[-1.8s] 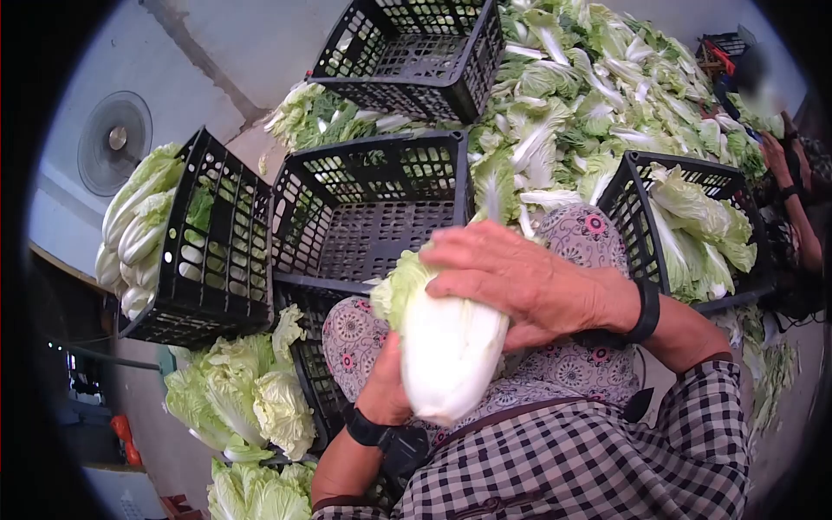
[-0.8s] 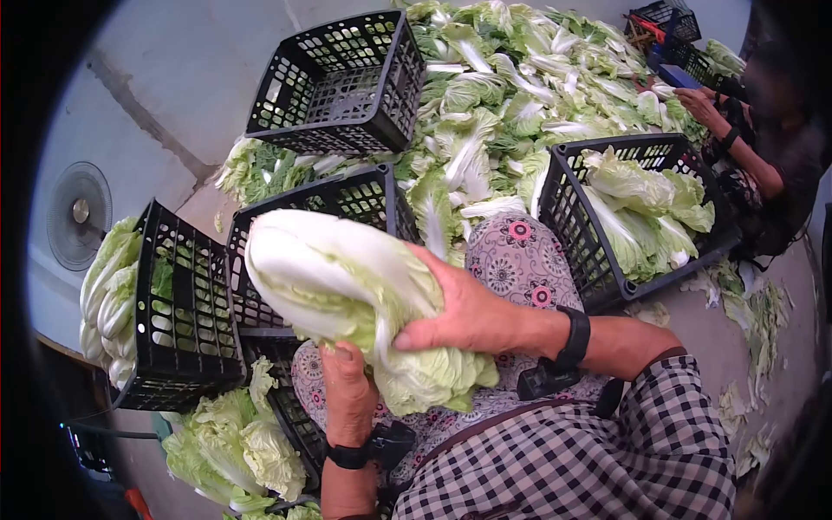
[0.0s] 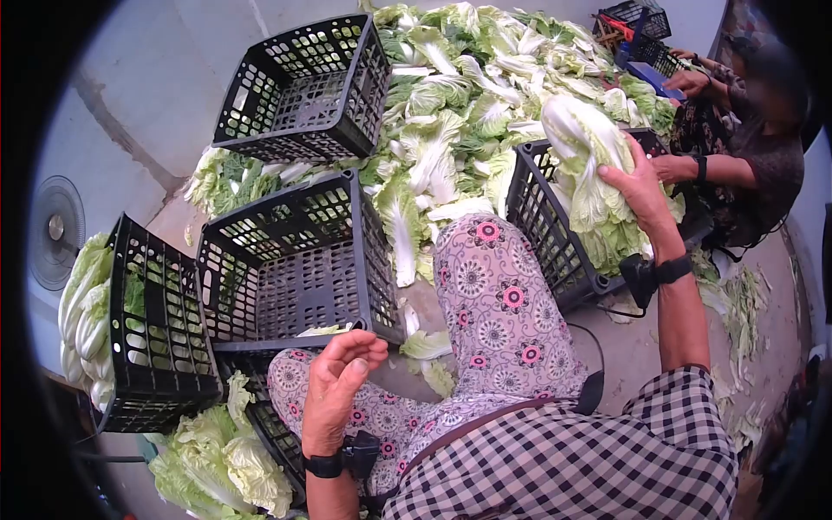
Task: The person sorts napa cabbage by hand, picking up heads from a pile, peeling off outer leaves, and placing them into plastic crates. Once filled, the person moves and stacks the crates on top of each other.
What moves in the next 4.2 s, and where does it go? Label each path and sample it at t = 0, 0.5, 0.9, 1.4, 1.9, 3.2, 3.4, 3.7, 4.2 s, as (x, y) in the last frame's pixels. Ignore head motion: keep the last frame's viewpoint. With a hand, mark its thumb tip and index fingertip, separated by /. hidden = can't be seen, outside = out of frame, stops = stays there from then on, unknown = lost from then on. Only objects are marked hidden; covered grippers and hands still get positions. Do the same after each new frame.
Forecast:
pale napa cabbage head: (598, 175) (630, 193) (640, 154) (605, 195) stops
large leafy napa cabbage head: hidden hidden hidden hidden (94, 320) (94, 320) (92, 314) (91, 309) (54, 283)
left hand: (366, 363)/(372, 336) (347, 368)/(354, 346) (342, 369)/(349, 347) (340, 371)/(346, 350) (229, 360)/(230, 340) (86, 351)/(82, 348) (85, 333)/(86, 345) (92, 325)/(86, 332) unknown
right hand: (601, 168)/(614, 135) (639, 193)/(654, 165) (644, 175)/(662, 146) (613, 208)/(622, 174) (466, 242)/(444, 208) (405, 275)/(392, 245) (406, 275)/(392, 247) (413, 271)/(397, 243) (426, 272)/(406, 244)

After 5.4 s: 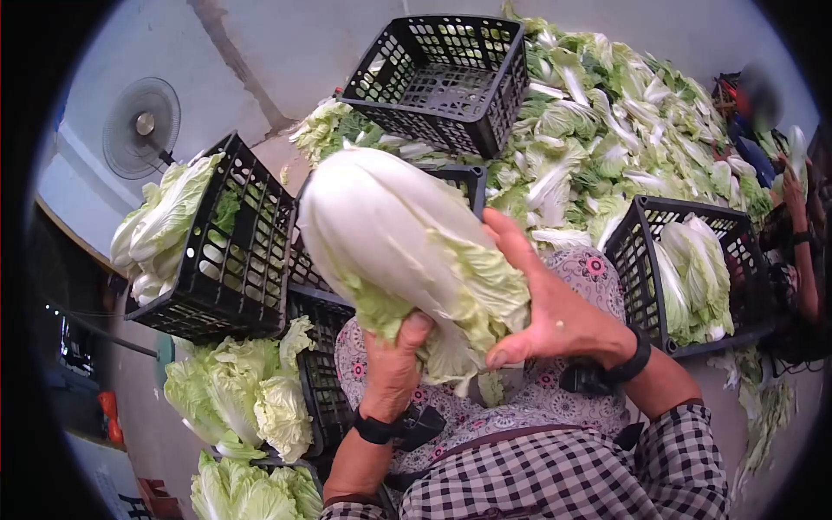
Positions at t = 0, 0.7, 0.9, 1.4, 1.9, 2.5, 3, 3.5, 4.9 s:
large leafy napa cabbage head: (410, 260) (657, 215) (749, 231) (694, 284) (688, 282) (715, 250) (685, 267) (696, 278) (696, 278)
large white napa cabbage head: (164, 182) (164, 182) (164, 182) (164, 182) (164, 182) (164, 182) (164, 182) (164, 182) (324, 225)
left hand: (434, 314)/(415, 275) (482, 350)/(480, 310) (489, 349)/(489, 314) (488, 362)/(494, 334) (490, 363)/(496, 339) (466, 361)/(474, 334) (327, 327)/(330, 303) (127, 258)/(124, 254) (230, 249)/(208, 187)
right hand: (487, 372)/(487, 213) (686, 251)/(687, 217) (768, 263)/(765, 235) (699, 312)/(714, 282) (699, 313)/(702, 300) (732, 272)/(740, 249) (703, 293)/(708, 255) (556, 311)/(543, 270) (568, 313)/(570, 224)

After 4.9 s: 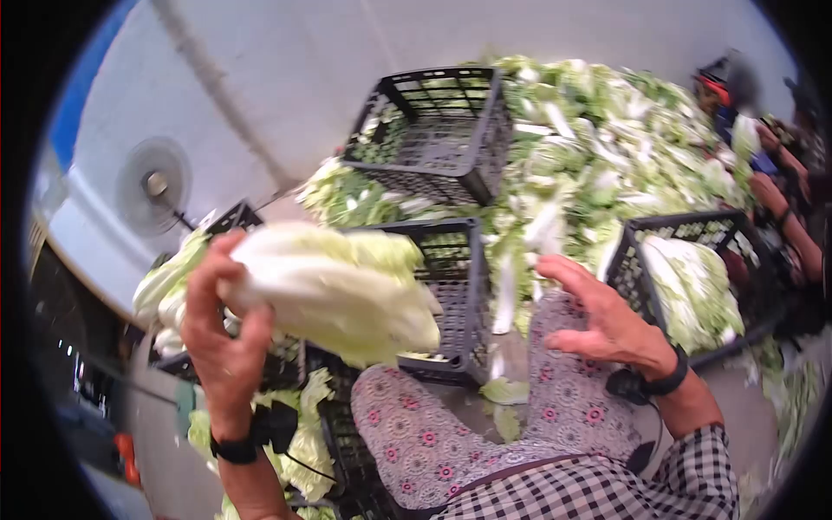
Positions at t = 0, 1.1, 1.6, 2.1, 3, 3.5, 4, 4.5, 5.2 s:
large white napa cabbage head: (331, 289) (384, 325) (406, 332) (555, 262) (725, 233) (697, 279) stops
left hand: (254, 314)/(233, 268) (388, 357)/(363, 330) (428, 385)/(401, 344) (442, 392)/(442, 346) (423, 391)/(427, 370) (423, 392)/(429, 372) (305, 371)/(307, 353) (164, 333)/(164, 326) (192, 314)/(179, 312)
right hand: (549, 347)/(542, 268) (472, 431)/(452, 300) (481, 413)/(478, 306) (606, 344)/(597, 285) (733, 275)/(752, 240) (699, 297)/(710, 266) (552, 331)/(553, 285) (518, 346)/(515, 304) (511, 327)/(513, 295)

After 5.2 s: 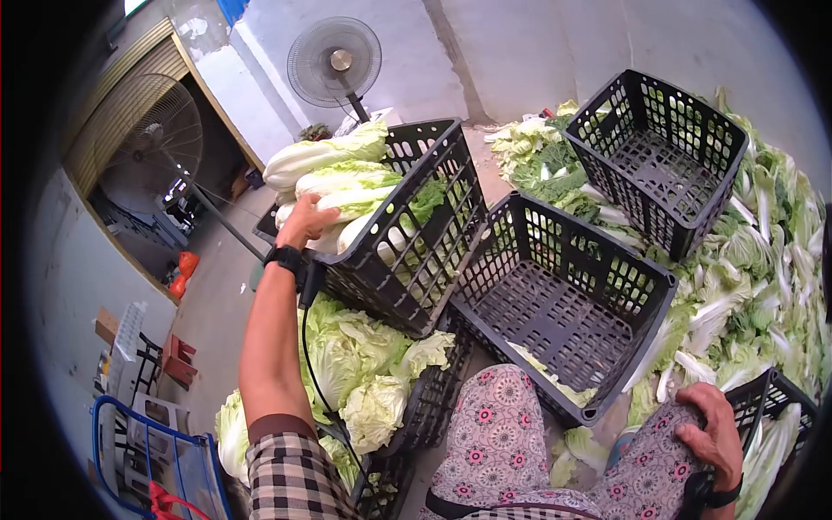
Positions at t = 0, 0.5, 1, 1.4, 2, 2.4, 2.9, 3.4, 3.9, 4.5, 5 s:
green-leafed napa cabbage head: (346, 186) (349, 186) (345, 167) (446, 143) (643, 362) (664, 397) (615, 378) (776, 402) (763, 478) (766, 461) (766, 461)
left hand: (340, 210)/(322, 198) (346, 214)/(327, 187) (326, 156)/(295, 128) (361, 135)/(261, 57) (651, 394)/(709, 339) (652, 492)/(671, 338) (644, 442)/(640, 386) (618, 460)/(630, 426) (616, 462)/(628, 436) (593, 445)/(606, 422) (462, 332)/(466, 302)
right hand: (676, 435)/(688, 399) (675, 433)/(688, 398) (674, 433)/(687, 399) (689, 442)/(699, 402) (691, 465)/(756, 358) (652, 483)/(716, 364) (631, 478)/(691, 370) unknown

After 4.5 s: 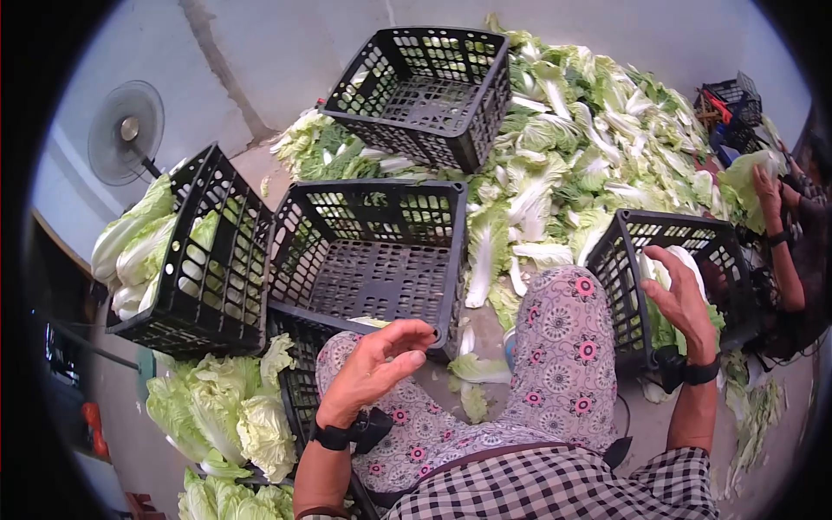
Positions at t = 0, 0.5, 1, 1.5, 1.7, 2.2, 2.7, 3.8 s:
yellow-green napa cabbage head: (146, 247) (146, 247) (146, 247) (146, 247) (146, 247) (146, 247) (155, 232) (426, 331)
left hand: (422, 358)/(428, 332) (238, 311)/(234, 286) (109, 294)/(109, 284) (124, 278)/(115, 273) (127, 278)/(111, 272) (143, 249)/(131, 246) (147, 247)/(132, 228) (396, 348)/(405, 236)
right hand: (647, 287)/(652, 254) (526, 331)/(520, 281) (488, 328)/(491, 283) (445, 307)/(465, 272) (450, 298)/(464, 264) (465, 282)/(472, 251) (491, 289)/(499, 253) (513, 364)/(509, 223)

